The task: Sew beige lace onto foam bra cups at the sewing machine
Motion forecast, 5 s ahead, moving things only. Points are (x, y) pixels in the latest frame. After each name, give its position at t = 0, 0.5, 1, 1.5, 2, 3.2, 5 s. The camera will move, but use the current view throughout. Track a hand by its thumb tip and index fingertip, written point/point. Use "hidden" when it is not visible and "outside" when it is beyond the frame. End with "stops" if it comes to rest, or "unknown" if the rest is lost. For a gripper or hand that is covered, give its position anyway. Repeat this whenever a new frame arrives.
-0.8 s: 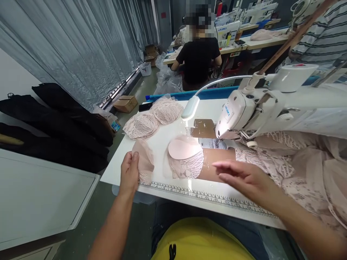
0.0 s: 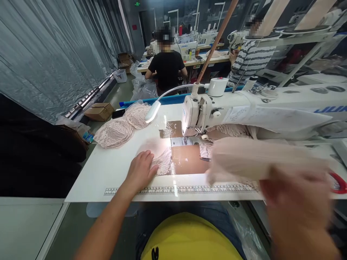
beige foam bra cup with lace: (155, 155) (120, 164) stops
beige foam bra cup with lace: (144, 188) (169, 207) (175, 205) (176, 196) (173, 188) (176, 189) (146, 140)
left hand: (155, 164)/(154, 157) (162, 202)/(171, 186) (161, 219)/(174, 170) (162, 203)/(164, 196) (158, 186)/(171, 177) (172, 182)/(173, 183) (147, 138)/(145, 144)

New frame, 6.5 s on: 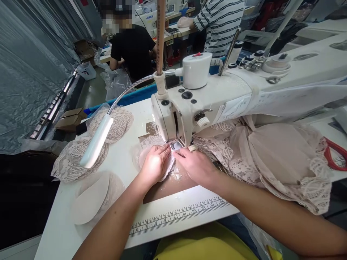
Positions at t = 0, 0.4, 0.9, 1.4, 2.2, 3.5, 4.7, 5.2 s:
beige foam bra cup with lace: (154, 159) (154, 155) (169, 199) (172, 187) (162, 177) (157, 173) (158, 172) (155, 171)
left hand: (171, 155)/(174, 151) (163, 154)/(165, 144) (166, 182)/(173, 172) (173, 171)/(175, 156) (161, 165)/(171, 156) (173, 182)/(182, 172) (173, 179)/(179, 165) (166, 176)/(176, 162)
right hand: (183, 157)/(175, 155) (183, 158)/(176, 159) (181, 161)/(174, 161) (184, 161)/(178, 160) (182, 159)/(179, 162) (195, 180)/(184, 177) (193, 173)/(187, 174) (190, 172)/(186, 174)

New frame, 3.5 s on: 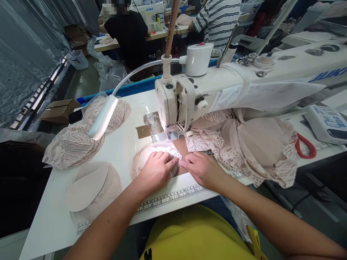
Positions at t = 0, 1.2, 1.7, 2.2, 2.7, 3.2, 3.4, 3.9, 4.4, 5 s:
beige foam bra cup with lace: (155, 160) (155, 159) (153, 158) (147, 145) (146, 141) (146, 139) (146, 150) (163, 165) (160, 162) (158, 159)
left hand: (170, 167)/(178, 160) (170, 165)/(176, 153) (163, 163)/(173, 151) (159, 148)/(170, 141) (161, 146)/(171, 140) (159, 143)/(166, 136) (161, 147)/(162, 142) (168, 153)/(171, 145) (166, 153)/(171, 143) (164, 148)/(166, 144)
right hand: (189, 166)/(180, 164) (188, 160)/(182, 162) (185, 159)/(181, 162) (178, 150)/(174, 151) (178, 146)/(170, 144) (178, 146)/(170, 144) (178, 145)/(170, 144) (179, 145)/(172, 144) (178, 146)/(172, 146) (174, 160)/(179, 164)

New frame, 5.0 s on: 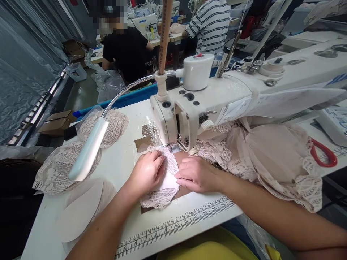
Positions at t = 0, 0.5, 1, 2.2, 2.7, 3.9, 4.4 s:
beige foam bra cup with lace: (159, 178) (159, 177) (157, 169) (151, 159) (151, 157) (147, 157) (145, 155)
left hand: (166, 165)/(167, 158) (169, 171)/(173, 159) (164, 167)/(173, 156) (170, 169)/(174, 158) (170, 169)/(174, 159) (168, 169)/(174, 164) (170, 165)/(173, 157)
right hand: (178, 179)/(183, 181) (179, 164)/(179, 166) (179, 161)/(173, 159) (181, 159)/(173, 155) (181, 162)/(173, 158) (182, 166)/(174, 166) (181, 162)/(174, 158)

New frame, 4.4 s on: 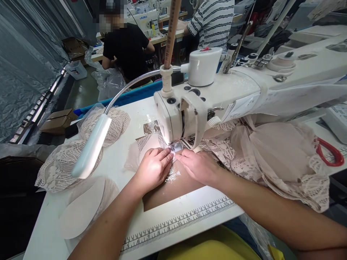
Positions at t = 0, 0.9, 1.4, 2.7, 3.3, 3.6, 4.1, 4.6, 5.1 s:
beige foam bra cup with lace: (88, 207) (88, 207) (95, 213) (173, 186) (170, 185) (168, 183) (165, 178) (161, 177) (159, 174)
beige foam bra cup with lace: (147, 153) (136, 148) (130, 150) stops
left hand: (172, 163)/(175, 155) (153, 150)/(155, 141) (107, 177)/(102, 165) (167, 159)/(170, 153) (174, 170)/(175, 159) (172, 169)/(172, 152) (166, 165)/(171, 151) (173, 171)/(176, 162) (170, 166)/(172, 158)

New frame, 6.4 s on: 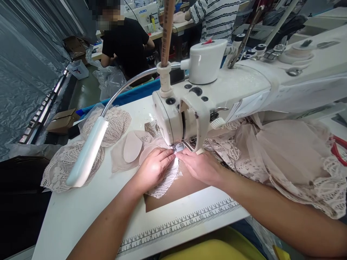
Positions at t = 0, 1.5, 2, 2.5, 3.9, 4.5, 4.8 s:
beige foam bra cup with lace: (159, 168) (158, 162) (156, 159) (156, 157) (156, 156) (154, 153) (153, 149)
left hand: (170, 163)/(179, 156) (172, 165)/(177, 156) (174, 170)/(177, 158) (171, 166)/(178, 157) (175, 167)/(177, 156) (172, 163)/(178, 157) (170, 160)/(174, 153)
right hand: (186, 159)/(177, 157) (185, 160)/(178, 158) (186, 159)/(179, 157) (188, 162)/(179, 162) (187, 169)/(183, 169) (188, 161)/(180, 159) (186, 158)/(178, 155)

